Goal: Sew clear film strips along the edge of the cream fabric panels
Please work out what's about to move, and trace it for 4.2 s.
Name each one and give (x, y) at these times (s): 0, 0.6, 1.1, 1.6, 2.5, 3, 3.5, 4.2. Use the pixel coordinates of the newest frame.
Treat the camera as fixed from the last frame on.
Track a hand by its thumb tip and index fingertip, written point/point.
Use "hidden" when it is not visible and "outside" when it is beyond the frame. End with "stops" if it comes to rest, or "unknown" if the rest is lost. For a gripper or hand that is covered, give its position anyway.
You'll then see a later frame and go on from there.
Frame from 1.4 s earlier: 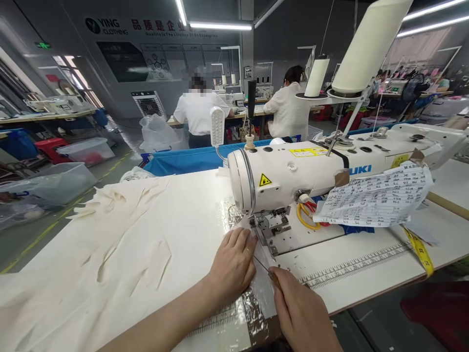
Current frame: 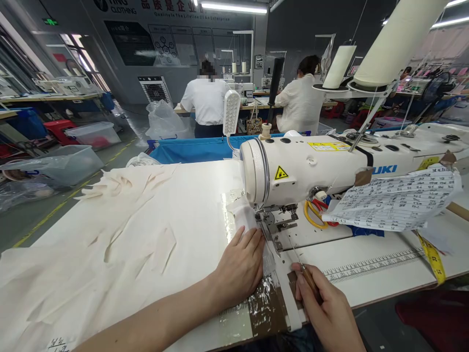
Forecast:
wooden-handled metal awl: (307, 276) (307, 275) (309, 276) (281, 276) (267, 247) hidden hidden (265, 276)
sheer cream fabric panel: (248, 223) (243, 215) (242, 211) (239, 206) (236, 202) stops
sheer cream fabric panel: hidden hidden hidden hidden hidden (155, 250) (198, 278) (219, 297)
left hand: (264, 259)/(267, 237) (264, 261)/(268, 239) (264, 257)/(267, 235) (257, 245)/(263, 229) (252, 239)/(259, 225) (183, 265)/(182, 244) (237, 313)/(239, 309) (151, 264)/(164, 262)
right hand: (299, 275)/(291, 267) (299, 273)/(291, 268) (300, 273)/(292, 262) (277, 275)/(267, 261) (264, 261)/(258, 246) unknown

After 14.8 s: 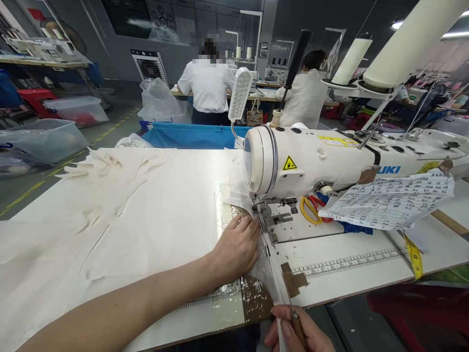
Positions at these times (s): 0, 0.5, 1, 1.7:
sheer cream fabric panel: (273, 276) (299, 323) (273, 305) (264, 257)
left hand: (256, 245)/(259, 229) (253, 229)/(255, 223) (251, 217)/(252, 219) (252, 214)/(254, 218)

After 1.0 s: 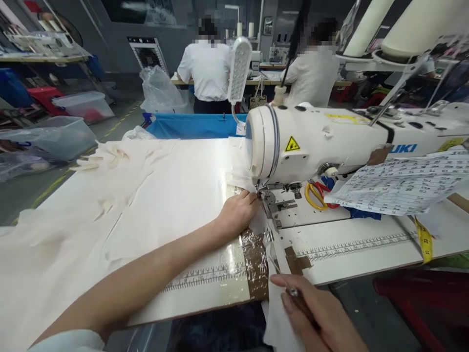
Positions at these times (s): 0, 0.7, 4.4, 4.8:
wooden-handled metal awl: hidden (275, 224) (290, 265) (280, 247)
sheer cream fabric panel: (277, 284) (268, 241) (270, 269) (265, 260)
left hand: (255, 204)/(257, 206) (255, 200)/(258, 205) (252, 209)/(262, 206) (255, 214)/(263, 213)

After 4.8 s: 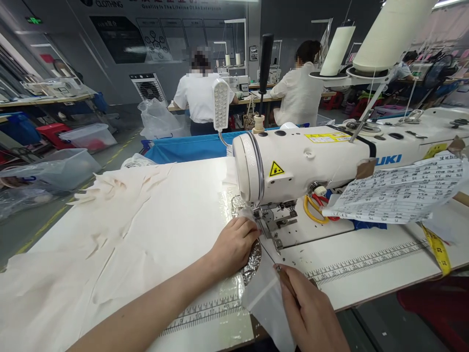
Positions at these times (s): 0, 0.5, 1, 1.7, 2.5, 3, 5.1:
wooden-handled metal awl: (281, 273) (271, 270) (280, 270) (274, 246) (272, 246) (272, 245) (293, 310)
sheer cream fabric panel: (267, 289) (257, 280) (260, 271) (256, 254) (255, 254) (254, 253) (270, 294)
left hand: (253, 236)/(262, 233) (252, 235)/(261, 226) (249, 220)/(253, 224) (249, 219)/(255, 224) (249, 220)/(253, 225) (250, 221)/(253, 224) (254, 247)/(264, 229)
right hand: (287, 282)/(274, 267) (277, 281)/(262, 263) (278, 280)/(270, 261) (279, 252)/(271, 240) (277, 252)/(269, 240) (277, 253)/(268, 239) (308, 324)/(287, 300)

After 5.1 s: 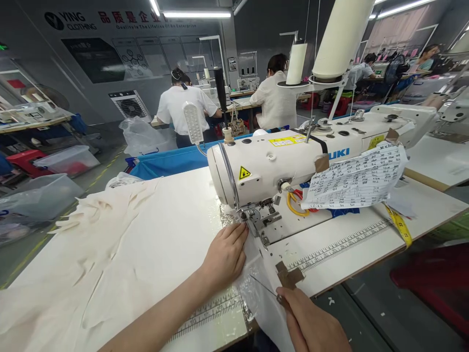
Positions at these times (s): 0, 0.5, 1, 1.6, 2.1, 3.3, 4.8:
wooden-handled metal awl: (281, 299) (274, 281) (269, 276) (259, 260) (262, 264) (295, 266) (250, 244)
sheer cream fabric panel: (259, 288) (261, 283) (260, 273) (251, 263) (247, 252) (228, 218) (223, 208)
left hand: (243, 247)/(251, 229) (246, 253)/(251, 230) (250, 262)/(254, 237) (242, 245)/(247, 226) (251, 254)/(253, 236) (254, 259)/(254, 236) (243, 242)/(247, 230)
right hand: (294, 309)/(275, 291) (286, 290)/(270, 276) (279, 284)/(265, 271) (270, 267)/(256, 261) (269, 273)/(257, 265) (285, 267)/(281, 262) (251, 257)/(245, 250)

